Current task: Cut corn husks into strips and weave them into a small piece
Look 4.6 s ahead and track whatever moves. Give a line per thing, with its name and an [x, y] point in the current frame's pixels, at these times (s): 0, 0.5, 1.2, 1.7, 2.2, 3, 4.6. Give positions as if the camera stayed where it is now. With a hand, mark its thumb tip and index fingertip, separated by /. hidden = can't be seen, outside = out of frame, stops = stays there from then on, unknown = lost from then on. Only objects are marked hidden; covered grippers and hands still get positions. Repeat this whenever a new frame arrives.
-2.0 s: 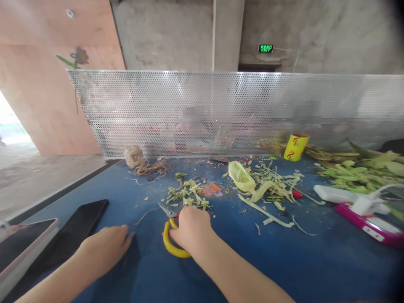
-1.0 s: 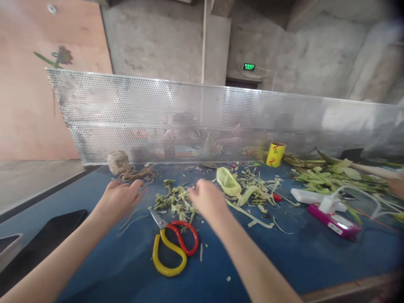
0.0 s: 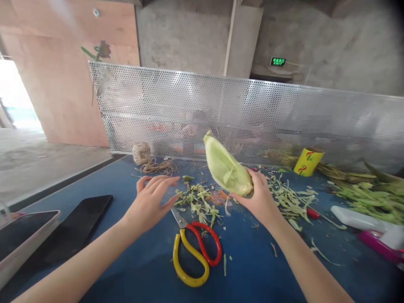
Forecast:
pale green corn husk: [226, 168] [206, 184] [215, 178] [222, 170] [225, 167] [225, 166] [278, 160]
left hand: [175, 194]/[178, 181] [201, 200]/[197, 196] [204, 185]/[209, 186] [225, 190]/[226, 188] [231, 183]/[231, 182] [235, 186]/[235, 190] [257, 190]/[262, 187]
right hand: [233, 191]/[246, 168] [220, 206]/[226, 176] [226, 199]/[235, 171] [232, 194]/[244, 167] [234, 193]/[247, 167] [236, 193]/[247, 167] [276, 178]/[297, 162]

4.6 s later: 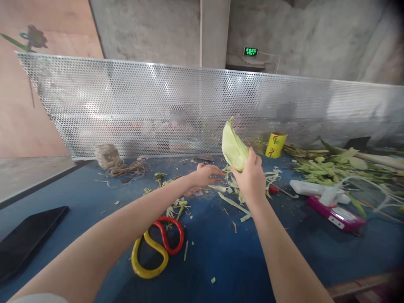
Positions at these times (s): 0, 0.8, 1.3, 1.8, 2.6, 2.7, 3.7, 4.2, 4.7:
pale green corn husk: [234, 148] [173, 187] [170, 210] [163, 206] [160, 198] [160, 196] [155, 195] [161, 193] [170, 190]
left hand: [221, 178]/[225, 175] [151, 199]/[162, 193] [160, 226]/[168, 225] [160, 223]/[166, 223] [163, 223]/[163, 224] [162, 221]/[163, 222] [120, 188]/[128, 178] [130, 193]/[127, 190] [142, 216]/[144, 197]
right hand: [234, 165]/[250, 147] [193, 206]/[191, 170] [183, 225]/[180, 180] [180, 226]/[178, 184] [174, 222]/[176, 183] [174, 219]/[177, 181] [181, 211]/[172, 183] [188, 200]/[182, 175] [187, 203]/[187, 178]

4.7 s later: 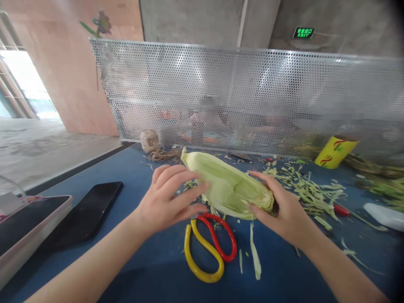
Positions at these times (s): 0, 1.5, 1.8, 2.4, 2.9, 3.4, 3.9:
pale green corn husk: [227, 185] [229, 204] [231, 207] [229, 209] [230, 200] [231, 205] [228, 205]
left hand: [204, 210]/[209, 189] [211, 221]/[219, 217] [217, 222]/[216, 216] [215, 229]/[221, 229] [211, 222]/[225, 214] [214, 222]/[225, 225] [218, 225]/[223, 227]
right hand: [251, 205]/[249, 175] [253, 211]/[249, 177] [255, 213]/[250, 177] [254, 213]/[247, 180] [255, 202]/[249, 179] [256, 204]/[251, 177] [252, 210]/[247, 178]

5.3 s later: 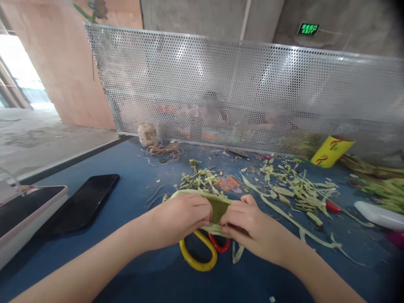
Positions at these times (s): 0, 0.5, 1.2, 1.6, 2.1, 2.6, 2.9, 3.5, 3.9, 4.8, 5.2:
pale green corn husk: [217, 212] [217, 217] [213, 217] [209, 209] [205, 213] [203, 214] [209, 203] [211, 216] [203, 215] [202, 211] [218, 205]
left hand: [209, 220]/[206, 227] [211, 215]/[207, 220] [195, 219]/[204, 217] [192, 191]/[197, 193] [196, 188]/[188, 175] [192, 180]/[190, 179] [196, 180]/[199, 163] [184, 167]/[191, 166] [172, 161]/[185, 158] [179, 178]/[196, 160] [206, 207]/[211, 169]
right hand: [224, 227]/[224, 235] [225, 219]/[225, 232] [224, 225]/[220, 232] [222, 229]/[228, 239] [219, 234]/[225, 239] [218, 236]/[203, 217] [221, 225]/[208, 203] [196, 190]/[199, 187] [198, 183]/[187, 179] [191, 198]/[201, 177] [225, 172]/[221, 171]

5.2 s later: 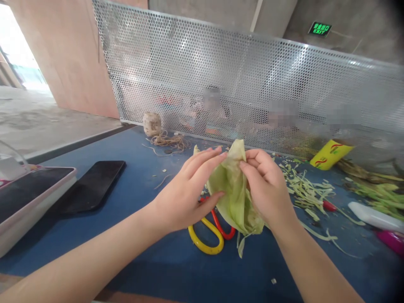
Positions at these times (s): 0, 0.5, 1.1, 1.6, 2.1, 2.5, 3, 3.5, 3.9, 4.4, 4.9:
pale green corn husk: [234, 192] [232, 196] [244, 204] [238, 244] [230, 235] [232, 236] [219, 242] [221, 234] [222, 247] [215, 247] [215, 242]
left hand: [221, 193]/[230, 157] [202, 178]/[211, 169] [207, 194]/[214, 179] [238, 222]/[232, 223] [235, 209]/[229, 213] [224, 207]/[220, 211] [228, 209]/[231, 218] [224, 199]/[226, 204] [230, 218]/[236, 213] [222, 208]/[223, 208] [230, 207]/[231, 208]
right hand: [240, 162]/[236, 161] [260, 155]/[257, 157] [264, 151]/[262, 153] [240, 206]/[234, 178] [255, 223]/[249, 232] [260, 233]/[246, 227] [238, 254]/[217, 232] [261, 253]/[238, 229] [250, 259]/[227, 238] [241, 256]/[220, 236] [237, 249]/[218, 231]

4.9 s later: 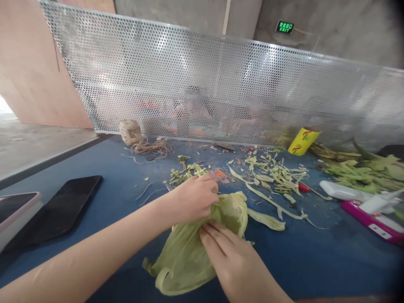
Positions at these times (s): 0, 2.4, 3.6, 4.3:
pale green corn husk: [197, 244] [224, 237] [206, 226] [177, 218]
left hand: [211, 206]/[213, 207] [227, 213]/[229, 188] [213, 195]/[213, 192] [191, 178]/[200, 138]
right hand: [215, 248]/[199, 233] [260, 186]/[236, 190] [257, 192]/[247, 175] [226, 156]/[213, 144]

